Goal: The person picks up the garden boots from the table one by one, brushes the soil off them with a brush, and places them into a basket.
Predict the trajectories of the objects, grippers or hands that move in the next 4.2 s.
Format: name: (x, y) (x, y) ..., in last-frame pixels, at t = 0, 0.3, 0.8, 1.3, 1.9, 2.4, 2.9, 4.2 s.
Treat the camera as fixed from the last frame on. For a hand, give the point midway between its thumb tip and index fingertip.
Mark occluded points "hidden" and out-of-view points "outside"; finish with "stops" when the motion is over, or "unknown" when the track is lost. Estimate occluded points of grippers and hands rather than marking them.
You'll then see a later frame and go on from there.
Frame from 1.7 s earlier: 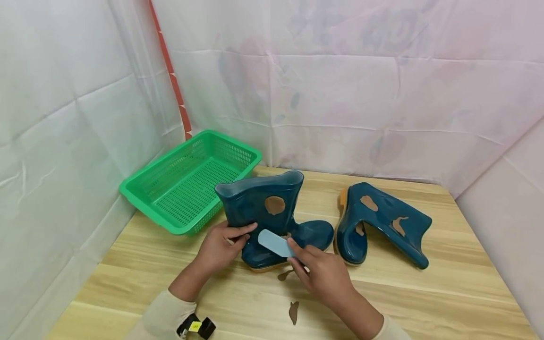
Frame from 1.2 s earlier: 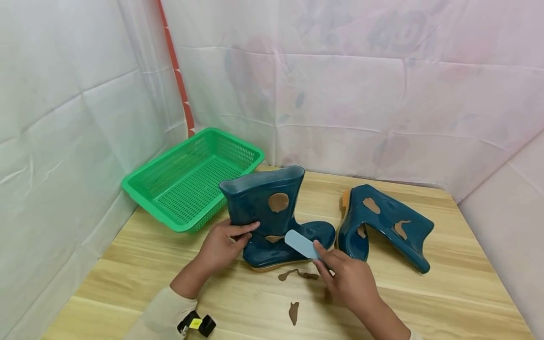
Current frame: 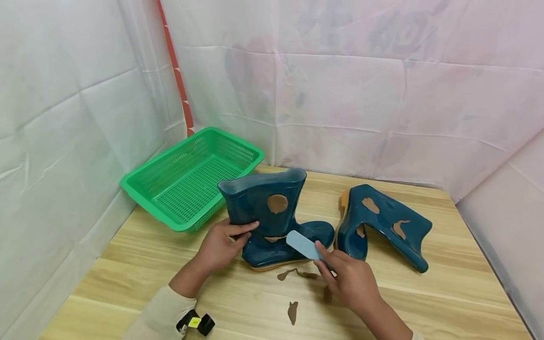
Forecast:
light blue brush: (310, 249) (285, 252) (300, 253) (292, 261) (326, 247) (306, 247) (305, 224) (317, 220)
right hand: (318, 256) (298, 259) (311, 261) (304, 269) (335, 255) (317, 252) (318, 235) (323, 235)

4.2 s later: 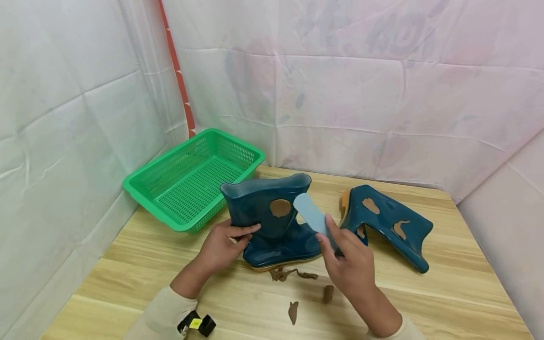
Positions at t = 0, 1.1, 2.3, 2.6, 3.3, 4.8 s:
light blue brush: (317, 220) (297, 229) (296, 226) (298, 232) stops
left hand: (260, 233) (259, 235) (261, 218) stops
right hand: (323, 235) (308, 239) (309, 236) (310, 240) stops

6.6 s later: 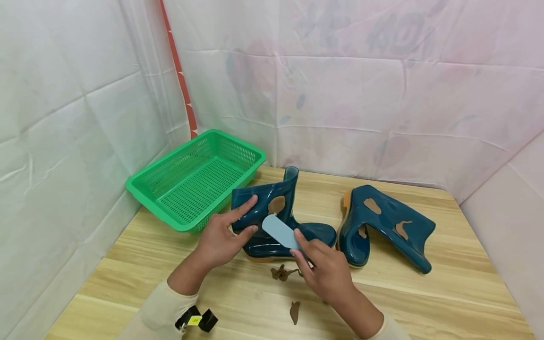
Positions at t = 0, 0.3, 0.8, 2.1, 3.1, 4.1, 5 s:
light blue brush: (287, 237) (285, 236) (299, 235) (300, 230) (302, 235) (297, 234) (293, 231)
right hand: (300, 246) (299, 245) (310, 244) (310, 239) (313, 242) (311, 244) (306, 241)

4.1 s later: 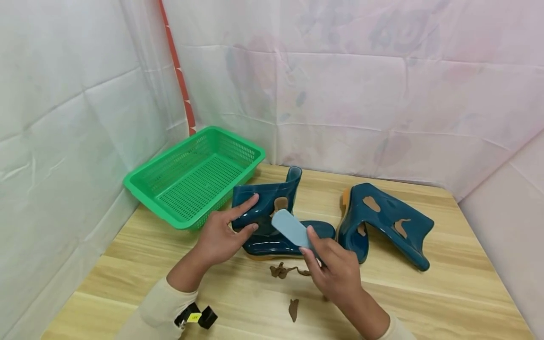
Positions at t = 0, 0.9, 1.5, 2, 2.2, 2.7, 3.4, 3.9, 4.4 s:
light blue brush: (297, 232) (293, 229) (287, 234) (301, 235) (292, 237) (309, 230) (297, 230) (308, 216) (306, 222)
right hand: (310, 242) (305, 239) (304, 243) (311, 244) (307, 245) (319, 235) (309, 239) (319, 228) (317, 234)

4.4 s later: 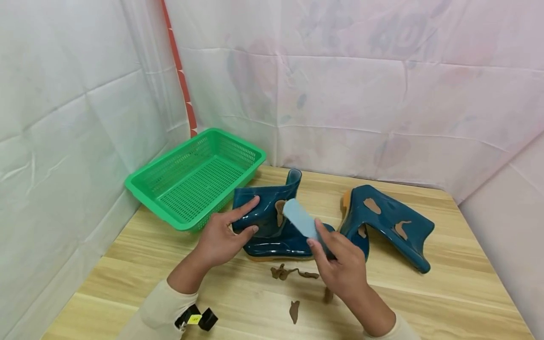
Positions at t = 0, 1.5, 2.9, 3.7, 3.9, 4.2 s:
light blue brush: (306, 224) (303, 222) (303, 224) (297, 269) (303, 271) (315, 268)
right hand: (318, 235) (315, 233) (317, 235) (308, 273) (314, 278) (328, 276)

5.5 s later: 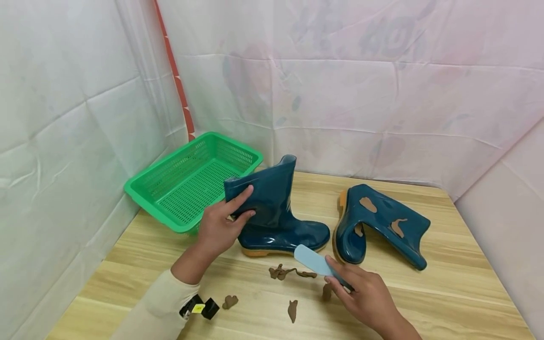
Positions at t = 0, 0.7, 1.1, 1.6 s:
dark teal rubber boot: (268, 212) (260, 205) (251, 193) (244, 176)
left hand: (257, 204) (251, 201) (247, 180) (243, 158)

